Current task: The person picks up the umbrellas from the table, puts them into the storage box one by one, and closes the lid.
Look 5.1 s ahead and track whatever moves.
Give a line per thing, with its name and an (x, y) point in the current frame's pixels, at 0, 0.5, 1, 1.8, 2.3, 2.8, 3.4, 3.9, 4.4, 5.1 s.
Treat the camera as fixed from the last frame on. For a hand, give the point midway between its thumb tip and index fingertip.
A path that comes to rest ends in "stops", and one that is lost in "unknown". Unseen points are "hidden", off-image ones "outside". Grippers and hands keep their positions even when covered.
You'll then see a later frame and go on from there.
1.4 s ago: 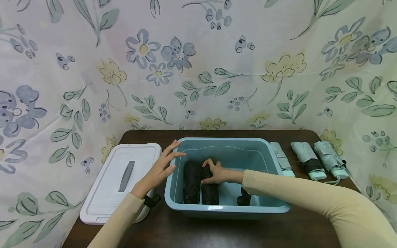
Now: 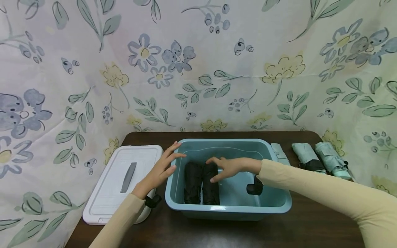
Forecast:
right hand: (208, 172) (210, 170) (219, 168) (234, 160) (247, 156) (267, 150) (279, 152) (279, 154) (277, 157) (275, 158)

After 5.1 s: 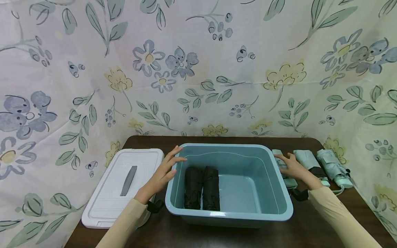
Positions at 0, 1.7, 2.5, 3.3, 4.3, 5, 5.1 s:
slim mint green folded umbrella: (283, 169) (283, 167) (284, 168) (286, 163) (292, 155) (287, 151) (286, 151)
right hand: (276, 164) (270, 158) (278, 157) (285, 152) (290, 141) (286, 135) (285, 134)

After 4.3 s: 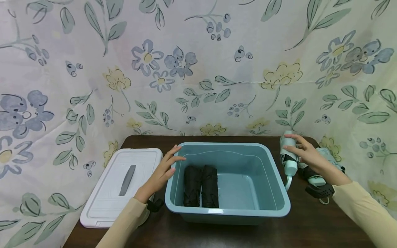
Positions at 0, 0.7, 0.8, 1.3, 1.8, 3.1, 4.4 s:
slim mint green folded umbrella: (289, 152) (285, 148) (284, 148) (275, 151) (262, 156) (240, 169) (227, 178)
right hand: (287, 140) (284, 133) (283, 133) (272, 137) (258, 143) (232, 156) (220, 168)

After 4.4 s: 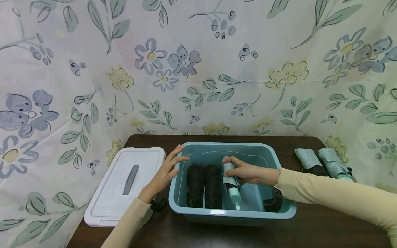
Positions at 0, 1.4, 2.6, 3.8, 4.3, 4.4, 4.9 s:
slim mint green folded umbrella: (231, 179) (227, 187) stops
right hand: (224, 169) (220, 178) (219, 177) (235, 160) (245, 157) (247, 158) (267, 158)

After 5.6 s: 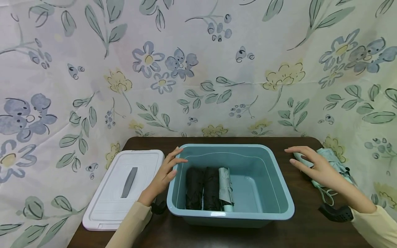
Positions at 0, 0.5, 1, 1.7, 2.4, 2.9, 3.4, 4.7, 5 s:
mint folded umbrella with black band: (311, 167) (311, 167) (311, 167) (311, 167) (311, 167) (310, 166) (309, 163) (295, 150) (293, 147)
right hand: (290, 157) (302, 158) (308, 158) (305, 161) (302, 165) (303, 166) (302, 161) (297, 144) (295, 141)

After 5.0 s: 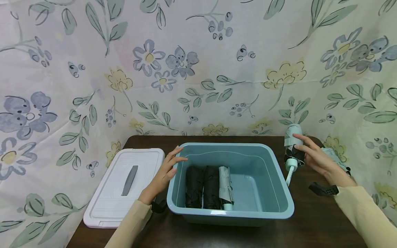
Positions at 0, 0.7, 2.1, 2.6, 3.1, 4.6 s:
mint folded umbrella with black band: (293, 146) (292, 140) (266, 148) (255, 158) (249, 172) (238, 184)
right hand: (295, 140) (293, 134) (263, 142) (253, 153) (246, 165) (232, 176)

